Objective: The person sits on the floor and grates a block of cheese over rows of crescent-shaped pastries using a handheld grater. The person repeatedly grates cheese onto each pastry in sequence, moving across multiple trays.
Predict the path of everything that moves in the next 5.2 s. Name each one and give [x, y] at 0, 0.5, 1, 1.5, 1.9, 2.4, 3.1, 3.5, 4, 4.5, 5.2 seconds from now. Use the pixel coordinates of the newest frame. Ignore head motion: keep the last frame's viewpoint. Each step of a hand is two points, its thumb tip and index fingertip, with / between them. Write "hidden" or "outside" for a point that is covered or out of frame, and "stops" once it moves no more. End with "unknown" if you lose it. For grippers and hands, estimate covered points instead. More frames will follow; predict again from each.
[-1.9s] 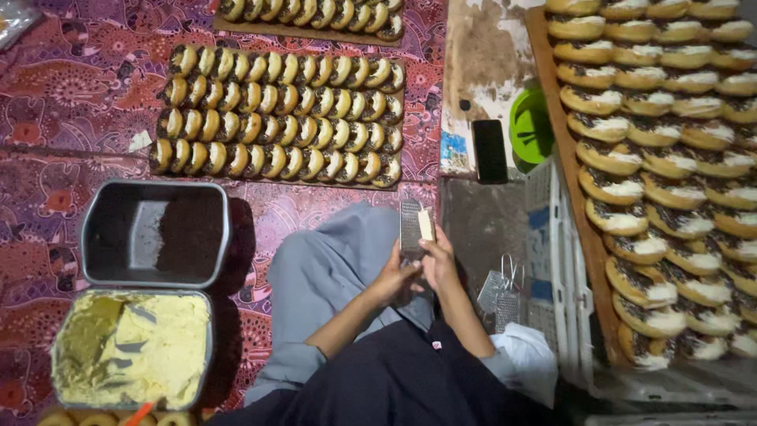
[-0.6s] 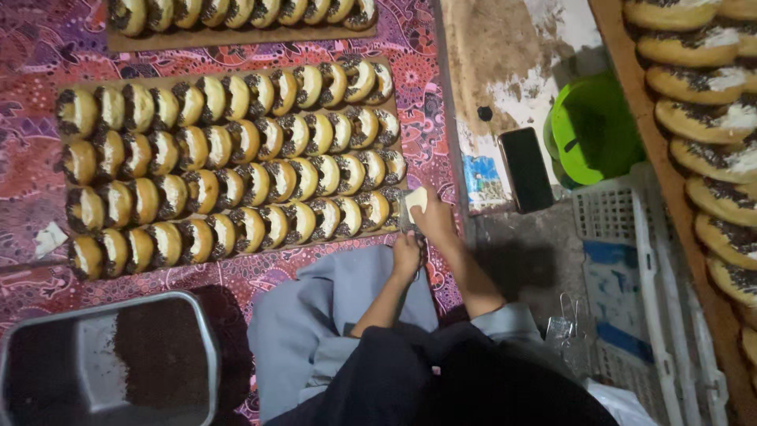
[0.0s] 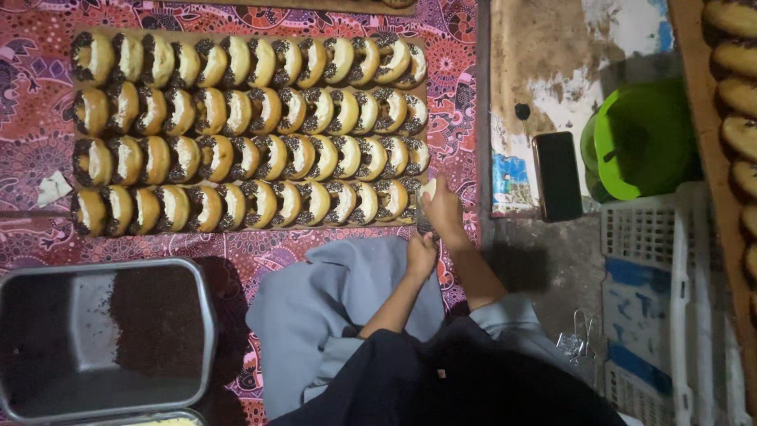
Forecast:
metal handheld grater: [423, 215] [420, 264] [392, 222] [402, 250] [372, 244] [371, 234] [377, 256] [345, 235] [357, 265] [305, 234] [269, 240]
block of cheese: [427, 191] [425, 194] [397, 205] [395, 194] [400, 202] [362, 205] [396, 214] [348, 219] [339, 209] [299, 216] [274, 224]
left hand: [429, 233]/[427, 239] [422, 286]/[427, 297] [401, 239]/[407, 253] [405, 268]/[408, 275] [375, 264]/[380, 290] [381, 252]/[382, 265] [378, 279]/[381, 291] [354, 254]/[360, 273] [358, 290]/[362, 305] [320, 255]/[323, 270] [284, 259]/[290, 274]
right hand: [425, 194]/[437, 178] [422, 192]/[434, 172] [396, 208]/[408, 186] [394, 199]/[403, 181] [402, 199]/[416, 177] [364, 206]/[372, 183] [393, 216]/[407, 196] [346, 220]/[355, 196] [335, 213]/[343, 192] [297, 220]/[302, 197] [274, 229]/[279, 202]

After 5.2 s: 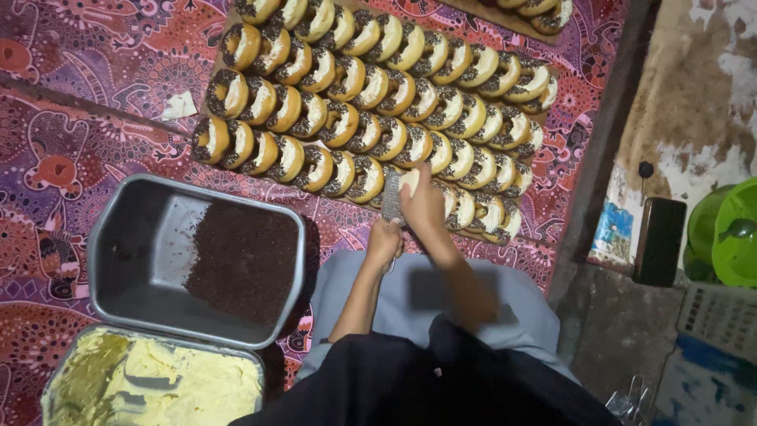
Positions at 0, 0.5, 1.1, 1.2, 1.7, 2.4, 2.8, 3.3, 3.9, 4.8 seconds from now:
metal handheld grater: [392, 196] [391, 224] [362, 203] [363, 210] [333, 182] [336, 237] [338, 210] [331, 200] [337, 248] [367, 260]
block of cheese: [408, 182] [398, 173] [366, 169] [366, 168] [343, 162] [349, 170] [351, 187] [330, 167] [357, 178] [427, 297]
left hand: [398, 219]/[401, 234] [390, 248]/[390, 262] [370, 222]/[372, 232] [370, 227]/[372, 238] [342, 207]/[345, 227] [334, 262]/[335, 274] [343, 232]/[344, 247] [341, 217]/[339, 229] [338, 273]/[341, 281] [368, 280]/[368, 293]
right hand: [407, 187]/[421, 164] [397, 173]/[409, 158] [366, 166]/[377, 151] [367, 164]/[377, 148] [341, 165]/[353, 143] [350, 166]/[359, 156] [350, 179]/[362, 159] [327, 168]/[339, 147] [359, 170]/[366, 161] [452, 321]/[444, 292]

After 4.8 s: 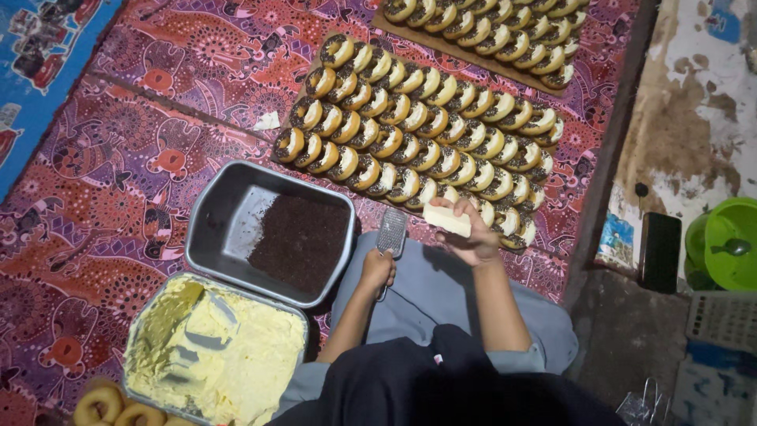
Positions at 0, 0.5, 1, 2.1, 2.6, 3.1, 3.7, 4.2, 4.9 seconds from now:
metal handheld grater: [392, 232] [383, 208] [353, 184] [352, 182] [357, 208] [385, 238] [404, 217] [484, 222] [504, 233]
block of cheese: [447, 219] [413, 191] [361, 166] [358, 166] [359, 172] [416, 167] [468, 228] [535, 249] [622, 281]
left hand: [391, 251]/[390, 262] [382, 228]/[381, 239] [359, 198]/[358, 207] [358, 198]/[357, 202] [358, 228]/[358, 244] [382, 259]/[383, 268] [400, 242]/[401, 249] [464, 249]/[462, 245] [490, 249]/[479, 253]
right hand: [467, 237]/[461, 216] [413, 192]/[419, 180] [358, 165]/[368, 155] [356, 157]/[363, 161] [358, 157]/[364, 159] [420, 157]/[419, 153] [474, 220]/[472, 213] [546, 246]/[546, 234] [639, 273]/[627, 263]

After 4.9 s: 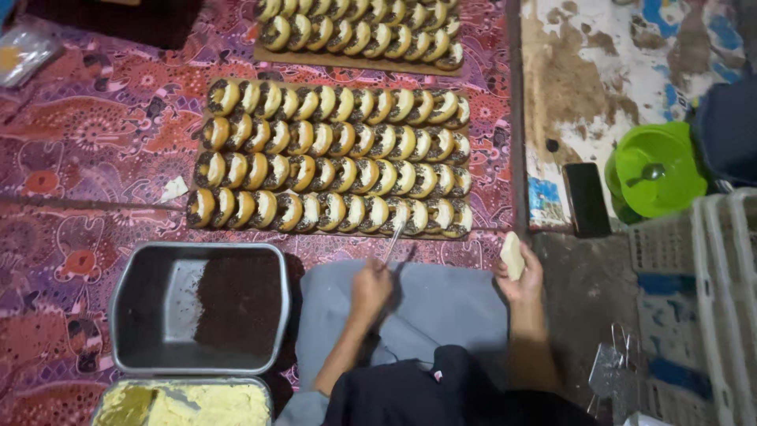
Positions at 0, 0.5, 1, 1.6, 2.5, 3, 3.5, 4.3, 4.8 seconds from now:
metal handheld grater: [394, 241] [134, 150] [159, 141] [142, 147] [193, 144] [272, 226] [292, 226] [301, 237] [301, 272]
block of cheese: [512, 256] [370, 276] hidden hidden [314, 292] [362, 228] [311, 217] [309, 206] [308, 202]
wooden tray of sprinkled pastries: [332, 157] [341, 158] [349, 165] [343, 165] [367, 153] stops
left hand: [383, 262]/[377, 267] [152, 176]/[147, 175] [169, 167]/[165, 163] [160, 167]/[158, 169] [207, 164]/[201, 164] [278, 248]/[275, 252] [302, 245]/[308, 247] [308, 252]/[308, 258] [304, 299]/[311, 309]
right hand: [525, 244]/[512, 237] [382, 267]/[372, 263] [312, 309]/[309, 312] [303, 295]/[303, 302] [314, 281]/[312, 288] [361, 223]/[366, 220] [309, 220]/[316, 210] [307, 204]/[315, 193] [309, 194]/[316, 189]

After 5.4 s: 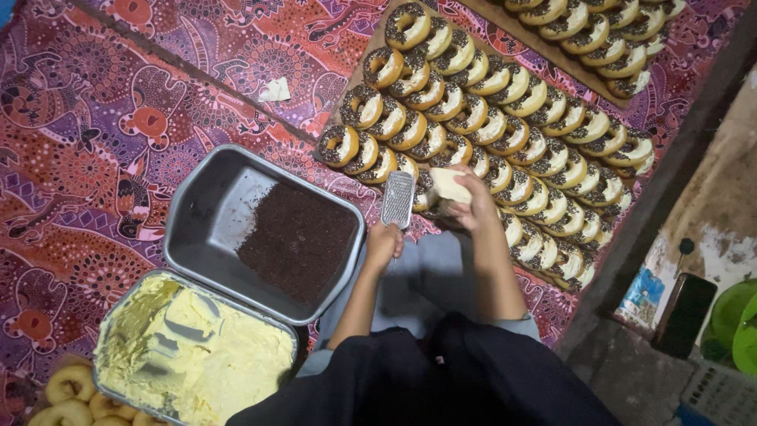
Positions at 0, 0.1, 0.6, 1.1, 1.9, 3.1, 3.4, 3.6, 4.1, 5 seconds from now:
metal handheld grater: [397, 199] [394, 201] [538, 236] [676, 333] outside [488, 278] [426, 252] [408, 216] [391, 169] [384, 188]
block of cheese: [450, 185] [459, 192] [569, 276] [691, 381] outside [583, 326] [515, 288] [485, 245] [401, 154] [395, 149]
left hand: [395, 222]/[398, 232] [399, 226]/[400, 233] [561, 279]/[547, 276] [676, 376]/[673, 371] outside/[754, 398] [476, 299]/[481, 304] [416, 271]/[423, 285] [398, 233]/[399, 251] [392, 184]/[387, 194] [379, 212]/[380, 224]
right hand: [459, 177]/[453, 170] [469, 186]/[463, 177] [582, 273]/[576, 256] [712, 387]/[705, 367] outside [588, 325]/[592, 312] [517, 287]/[521, 273] [485, 245]/[495, 235] [400, 153]/[413, 138] [400, 139]/[415, 126]

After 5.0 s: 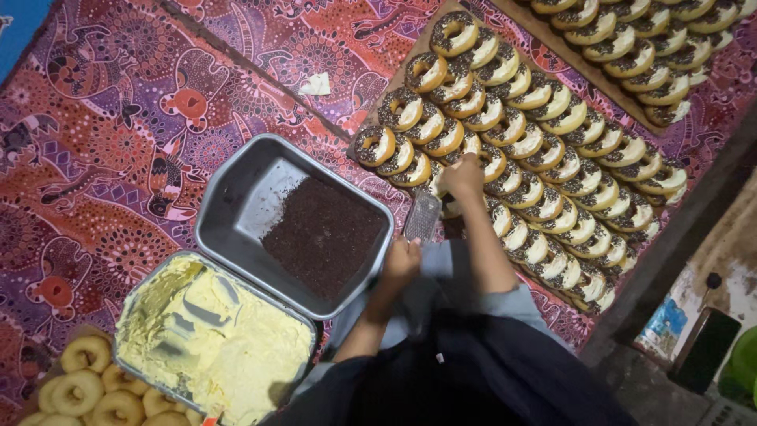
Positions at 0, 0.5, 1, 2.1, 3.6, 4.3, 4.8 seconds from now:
metal handheld grater: [422, 217] [415, 186] [409, 222] [396, 202] [378, 188] [437, 284] [482, 315]
block of cheese: [440, 181] [417, 163] [425, 160] [403, 152] [382, 151] [488, 223] [577, 318]
left hand: [416, 241]/[414, 252] [420, 198]/[420, 209] [408, 248]/[405, 250] [391, 226]/[390, 233] [377, 207]/[378, 220] [430, 304]/[430, 316] [473, 341]/[471, 344]
right hand: [448, 172]/[463, 160] [422, 156]/[433, 149] [429, 151]/[441, 140] [405, 138]/[417, 128] [385, 135]/[402, 124] [495, 213]/[490, 212] [595, 321]/[588, 302]

